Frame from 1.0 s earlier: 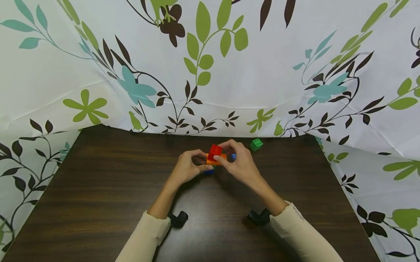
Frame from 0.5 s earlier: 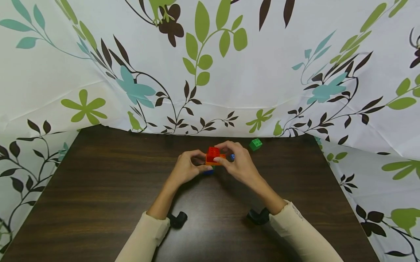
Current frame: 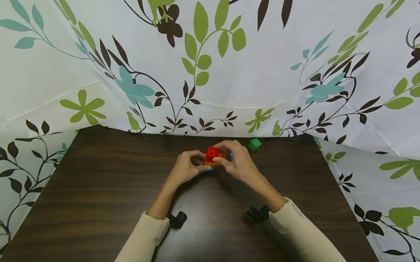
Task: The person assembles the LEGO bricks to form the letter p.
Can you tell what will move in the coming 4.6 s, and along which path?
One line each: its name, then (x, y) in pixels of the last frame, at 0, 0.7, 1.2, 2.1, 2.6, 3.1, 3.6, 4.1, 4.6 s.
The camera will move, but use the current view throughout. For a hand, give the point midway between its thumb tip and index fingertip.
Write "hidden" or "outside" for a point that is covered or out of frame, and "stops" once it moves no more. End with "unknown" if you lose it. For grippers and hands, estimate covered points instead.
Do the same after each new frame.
left hand: (208, 165) (207, 165) (207, 165) (207, 166) (207, 166) (207, 162) (211, 157) stops
right hand: (212, 155) (210, 155) (210, 155) (225, 148) (237, 146) (248, 145) (255, 143) stops

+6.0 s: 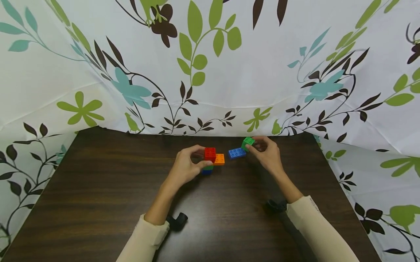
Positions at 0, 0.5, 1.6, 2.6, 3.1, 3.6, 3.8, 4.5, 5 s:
green square brick: (248, 143) (241, 144) (229, 148) (226, 154) stops
right hand: (249, 142) (243, 143) (229, 147) (225, 155) (225, 155) (225, 156) (225, 156) (230, 155) (237, 155)

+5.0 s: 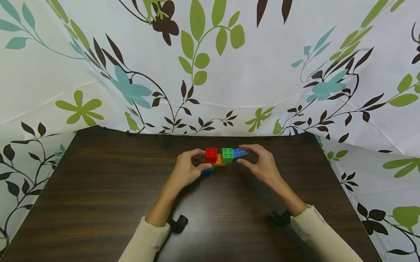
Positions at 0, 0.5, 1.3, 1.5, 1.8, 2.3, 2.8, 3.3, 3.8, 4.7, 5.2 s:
light blue long brick: (239, 153) (239, 153) (239, 153) (239, 153) (239, 153) (239, 153) (239, 153) (239, 154) (240, 153) (239, 146) (237, 143)
right hand: (239, 155) (242, 154) (246, 151) (245, 152) (244, 154) (244, 153) (242, 153) (242, 155) (245, 153) (245, 147) (243, 144)

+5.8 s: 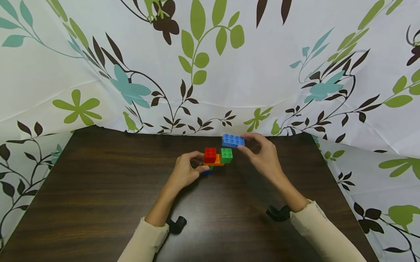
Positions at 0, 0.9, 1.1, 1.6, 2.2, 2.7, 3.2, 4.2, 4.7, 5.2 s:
light blue long brick: (233, 141) (223, 146) (221, 147) (219, 149) (218, 150) (218, 150) (213, 150) (219, 149) stops
right hand: (240, 143) (229, 148) (227, 149) (225, 150) (223, 151) (220, 152) (216, 152) (222, 152) stops

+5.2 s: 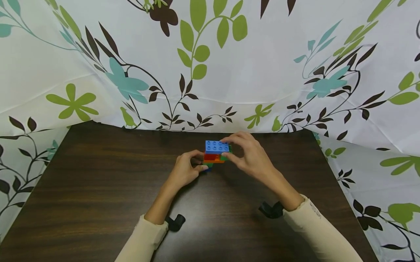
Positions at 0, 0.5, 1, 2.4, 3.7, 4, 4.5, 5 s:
light blue long brick: (217, 147) (218, 147) (217, 148) (217, 148) (217, 147) (217, 147) (216, 144) (214, 138)
left hand: (205, 163) (207, 159) (209, 155) (209, 156) (209, 157) (208, 157) (208, 154) (205, 150)

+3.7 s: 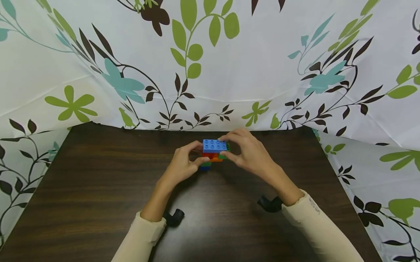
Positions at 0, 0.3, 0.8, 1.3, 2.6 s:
red square brick: (208, 155) (208, 155) (208, 153) (205, 147) (201, 152)
green square brick: (223, 156) (224, 155) (224, 152) (221, 148) (215, 153)
light blue long brick: (215, 146) (214, 145) (213, 143) (211, 136) (206, 144)
blue, green and orange brick stack: (207, 164) (207, 163) (208, 165) (204, 168) (200, 171)
left hand: (207, 155) (206, 155) (206, 153) (202, 148) (197, 156)

